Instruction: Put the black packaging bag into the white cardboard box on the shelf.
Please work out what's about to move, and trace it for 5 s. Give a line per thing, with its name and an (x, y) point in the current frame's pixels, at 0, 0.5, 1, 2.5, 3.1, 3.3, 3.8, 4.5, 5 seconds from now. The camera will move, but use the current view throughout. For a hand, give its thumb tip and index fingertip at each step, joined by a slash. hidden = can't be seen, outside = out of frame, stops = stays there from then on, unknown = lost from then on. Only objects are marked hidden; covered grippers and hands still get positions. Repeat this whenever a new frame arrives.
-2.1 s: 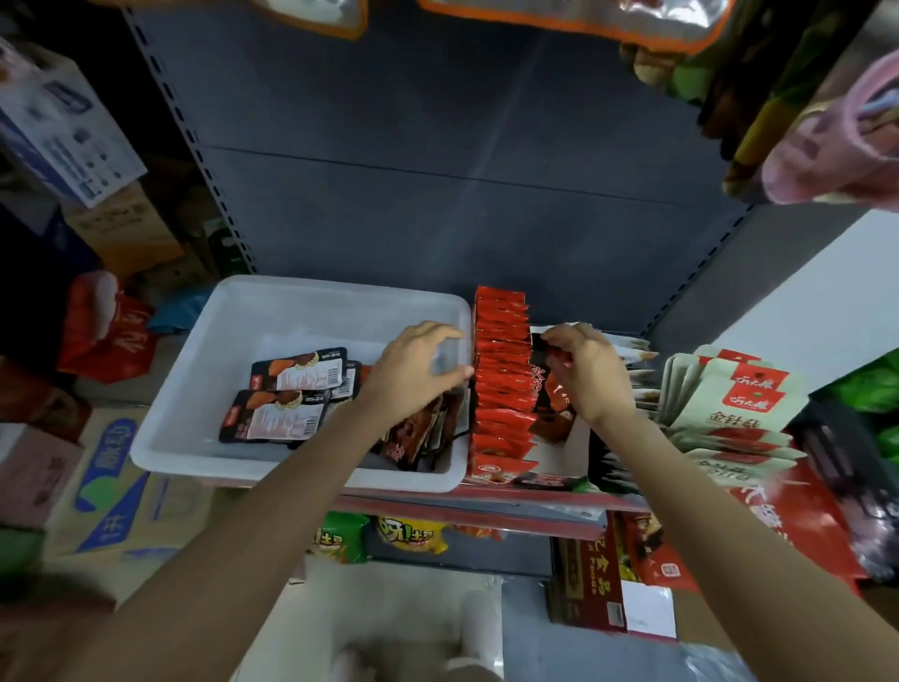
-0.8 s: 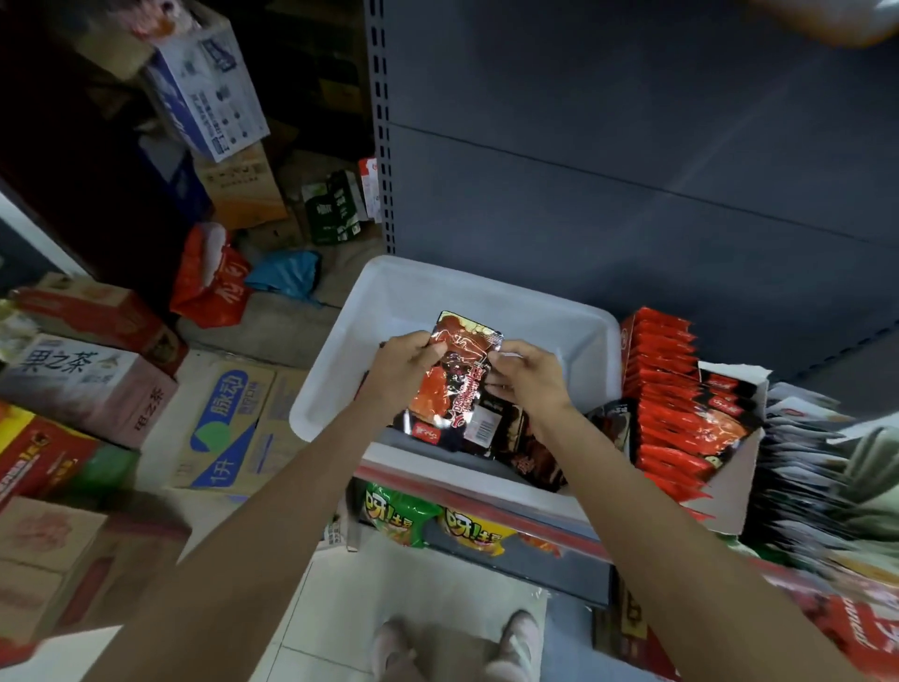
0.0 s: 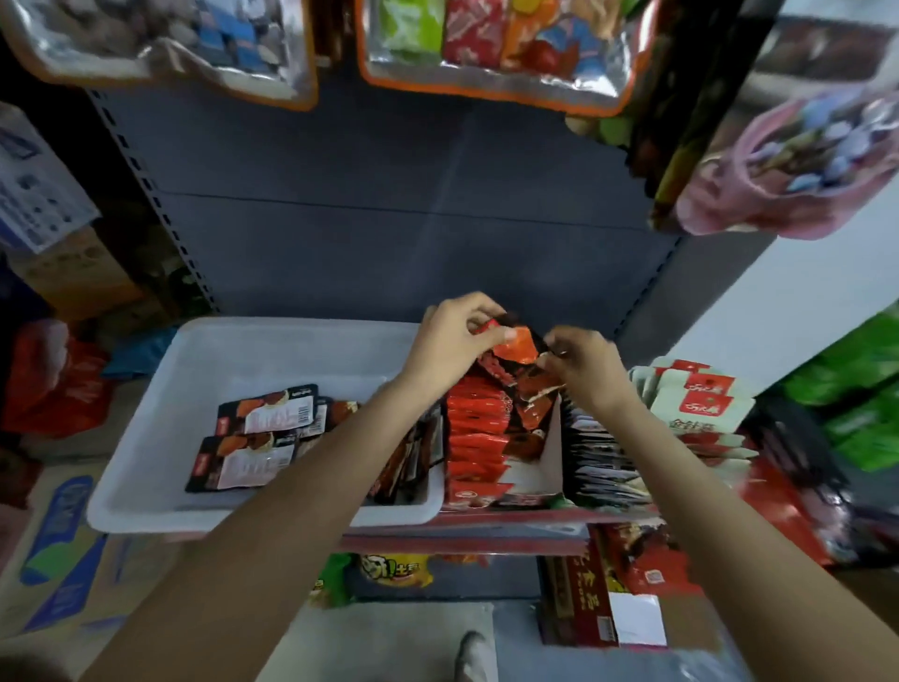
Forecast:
black snack packet: (511, 352) (543, 375) (528, 398) (528, 402) (528, 402) (528, 402) (528, 402) hidden hidden
black snack packet: (267, 412) (267, 412) (267, 412) (285, 410) (311, 363) (381, 351) (562, 344) (529, 412) (528, 410)
left hand: (511, 332)/(502, 317) (523, 375)/(520, 331) (499, 426)/(480, 344) (291, 419)/(279, 417) (291, 378)/(286, 380) (357, 367)/(334, 358) (512, 446)/(490, 350) (500, 473)/(491, 364) (306, 437)/(310, 418)
right hand: (540, 358)/(542, 353) (553, 355)/(546, 348) (545, 395)/(537, 384) (317, 464)/(325, 408) (361, 372)/(371, 360) (430, 350)/(429, 341) (609, 305)/(594, 291) (529, 386)/(515, 382) (389, 390)/(372, 368)

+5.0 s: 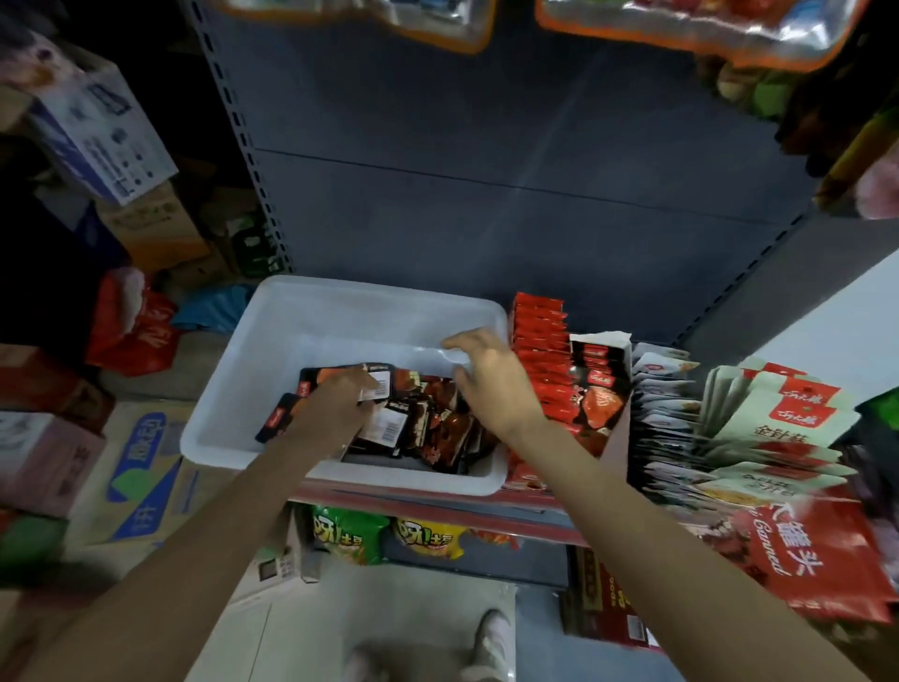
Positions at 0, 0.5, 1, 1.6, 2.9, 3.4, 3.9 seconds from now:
black snack packet: (292, 419) (325, 424) (343, 378) (575, 330) (598, 405) (594, 414) (594, 414)
left hand: (371, 399)/(375, 382) (346, 445)/(325, 433) (317, 356)/(317, 372) (527, 316)/(520, 321) (573, 445)/(565, 350) (376, 402)/(365, 370) (337, 397)/(340, 387)
right hand: (461, 362)/(444, 339) (378, 453)/(373, 399) (358, 378)/(360, 348) (597, 342)/(621, 325) (599, 391)/(579, 367) (414, 376)/(411, 348) (384, 441)/(397, 383)

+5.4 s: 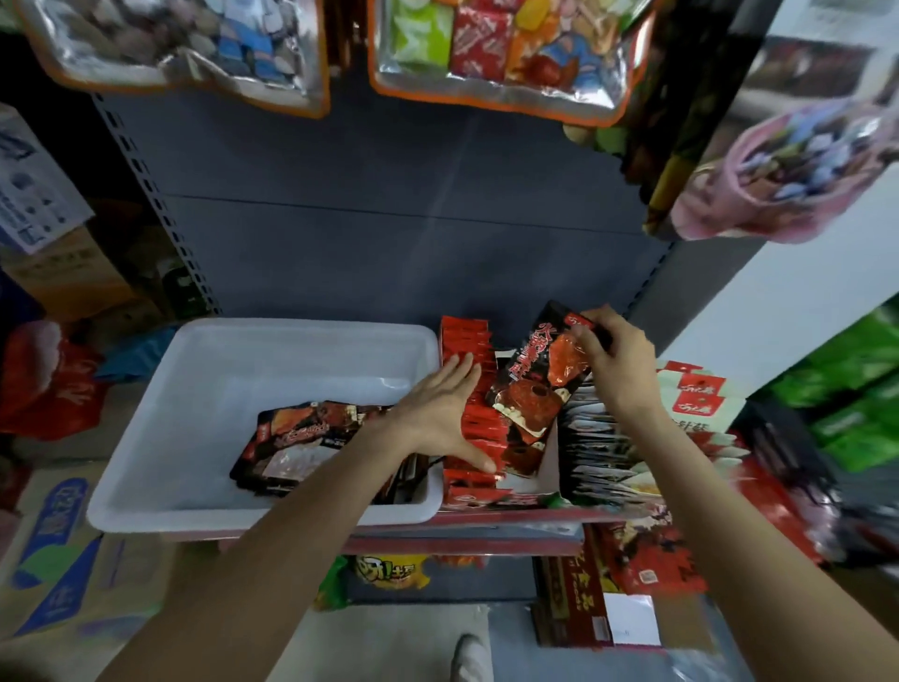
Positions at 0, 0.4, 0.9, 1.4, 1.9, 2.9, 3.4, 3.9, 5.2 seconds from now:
black snack packet: (545, 368) (543, 388) (528, 421) (532, 424) (532, 424) (532, 424) hidden hidden hidden
black snack packet: (306, 422) (306, 422) (306, 422) (306, 422) (306, 439) (306, 376) (381, 356) (512, 357) (522, 428)
left hand: (497, 467)/(481, 357) (491, 466)/(483, 362) (499, 459)/(483, 365) (312, 466)/(306, 414) (313, 474)/(297, 436) (276, 385)/(262, 346) (377, 370)/(370, 355) (501, 374)/(488, 374) (393, 400)/(398, 371)
right hand: (574, 323)/(570, 322) (559, 346)/(554, 342) (528, 401)/(518, 390) (367, 401)/(358, 372) (337, 461)/(342, 414) (342, 403)/(333, 396) (401, 392)/(410, 388) (531, 391)/(555, 406) (473, 382)/(466, 363)

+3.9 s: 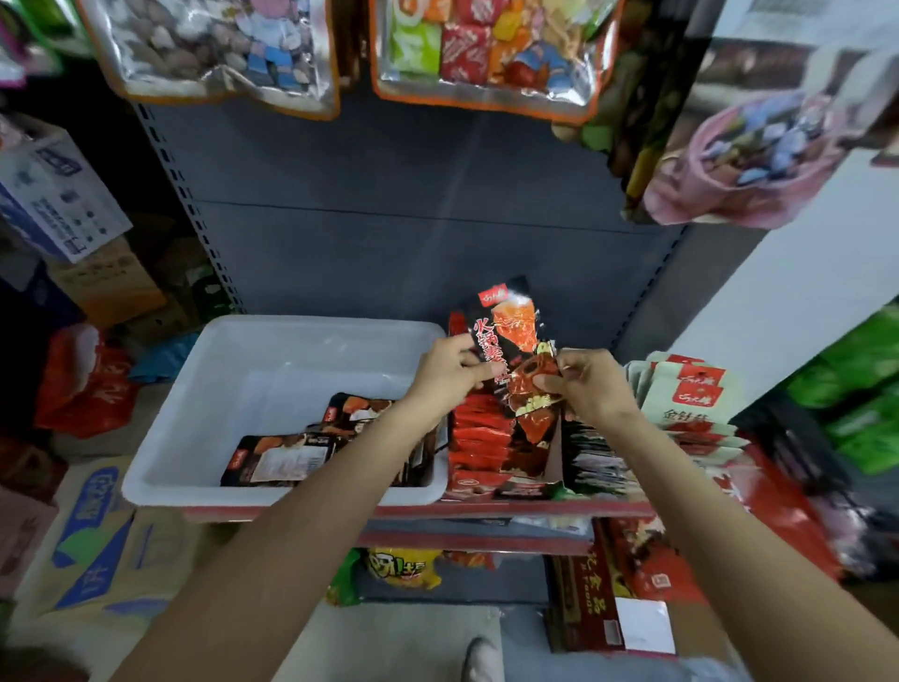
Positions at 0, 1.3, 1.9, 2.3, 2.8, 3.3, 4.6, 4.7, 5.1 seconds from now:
black snack packet: (514, 346) (526, 417) (526, 417) (526, 417) (526, 417) (526, 417) hidden hidden hidden
black snack packet: (278, 460) (278, 460) (279, 455) (272, 406) (362, 354) (528, 353) (535, 429) stops
left hand: (504, 363)/(491, 362) (403, 390)/(409, 363) (313, 479)/(311, 425) (279, 393)/(279, 408) (348, 377)/(341, 351) (498, 431)/(483, 346) (332, 435)/(342, 422) (313, 450)/(320, 438) (303, 492)/(309, 441)
right hand: (534, 381)/(556, 394) (479, 372)/(472, 354) (352, 470)/(350, 427) (342, 458)/(345, 420) (407, 349)/(422, 336) (578, 320)/(581, 306) (387, 397)/(382, 377) (356, 424)/(357, 394) (359, 458)/(345, 430)

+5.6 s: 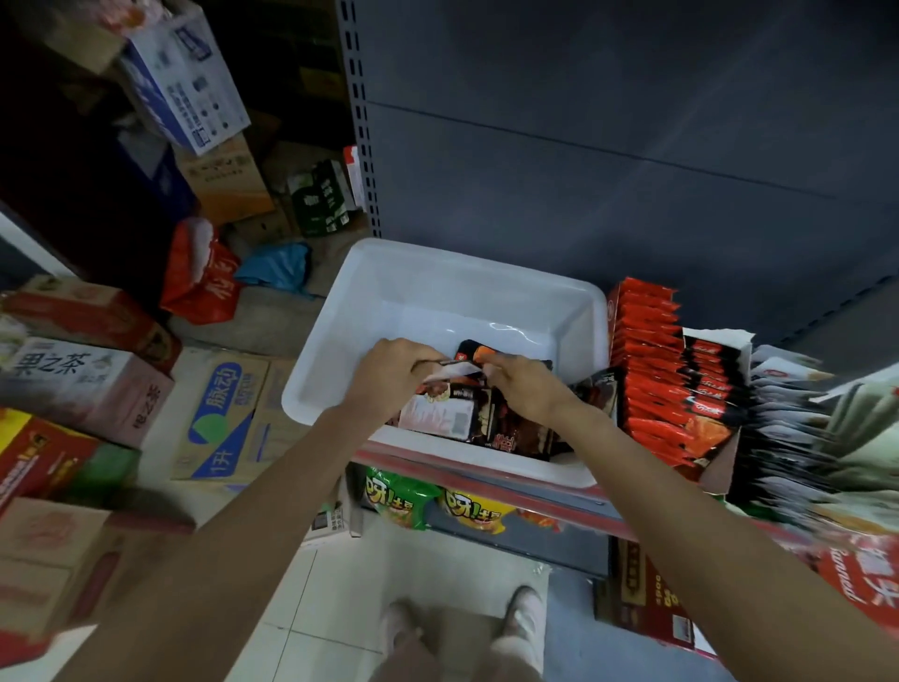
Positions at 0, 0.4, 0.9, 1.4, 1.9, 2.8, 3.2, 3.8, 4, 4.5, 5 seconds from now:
black snack packet: (449, 371) (601, 320) outside (833, 412) (801, 448) hidden hidden hidden hidden hidden hidden
black snack packet: (438, 412) (438, 412) (438, 412) (438, 412) (438, 412) (434, 408) (440, 395) (490, 307) (561, 318) (863, 335) (881, 358)
left hand: (432, 361)/(444, 355) (538, 336)/(577, 321) (735, 376)/(745, 290) (691, 454)/(697, 356) (699, 444)/(695, 348) (444, 444)/(431, 402) (450, 437)/(444, 371) (460, 320)/(467, 311) (512, 329)/(524, 328) (709, 377)/(705, 344) (714, 403)/(707, 380)
right hand: (486, 365)/(481, 361) (594, 323)/(585, 306) (790, 375)/(806, 376) (744, 398)/(765, 360) (730, 406)/(704, 394) (472, 421)/(468, 375) (467, 384)/(467, 380) (514, 316)/(537, 300) (573, 326)/(595, 310) (862, 324)/(865, 312) (865, 325)/(863, 318)

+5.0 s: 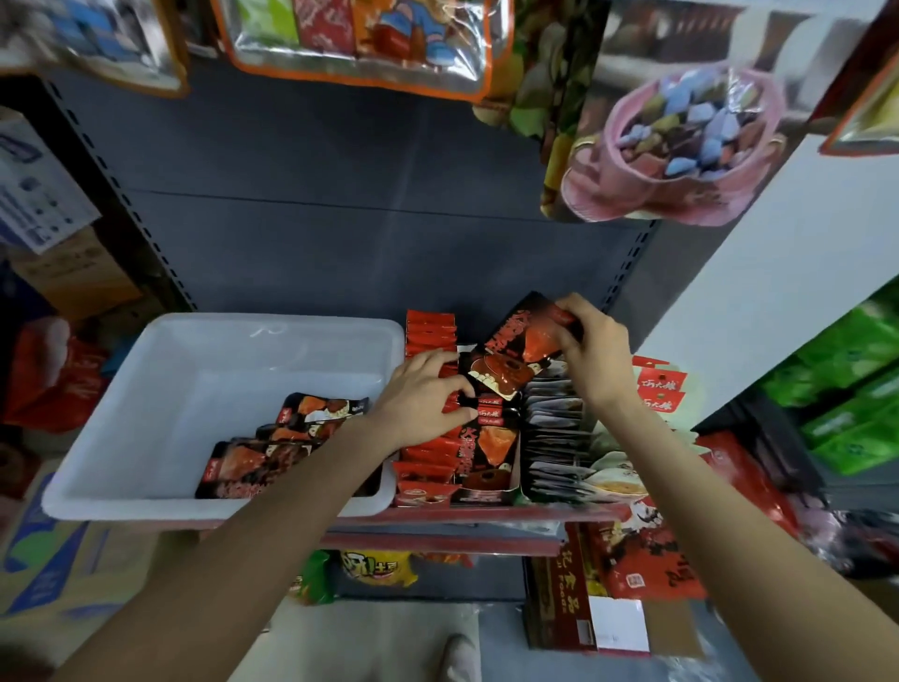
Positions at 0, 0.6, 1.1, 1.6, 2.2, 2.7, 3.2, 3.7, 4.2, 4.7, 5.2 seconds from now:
black snack packet: (520, 346) (494, 365) (486, 388) hidden hidden hidden hidden hidden hidden hidden hidden
black snack packet: (250, 468) (250, 468) (250, 468) (250, 468) (259, 462) (229, 418) (449, 346) (500, 395) (498, 402) (495, 418) hidden
left hand: (475, 408)/(476, 388) (466, 414)/(476, 396) (461, 408)/(471, 380) (259, 435)/(271, 422) (246, 466)/(263, 435) (222, 399)/(219, 410) (397, 366)/(393, 375) (483, 437)/(465, 379) (472, 455)/(461, 381) (464, 441)/(446, 376) (289, 474)/(267, 442)
right hand: (549, 320)/(548, 314) (503, 342)/(491, 336) (491, 372)/(481, 368) (323, 393)/(320, 370) (300, 467)/(307, 426) (284, 405)/(289, 391) (468, 357)/(477, 339) (504, 403)/(502, 378) (489, 416)/(490, 385) (493, 405)/(479, 400) (307, 427)/(302, 398)

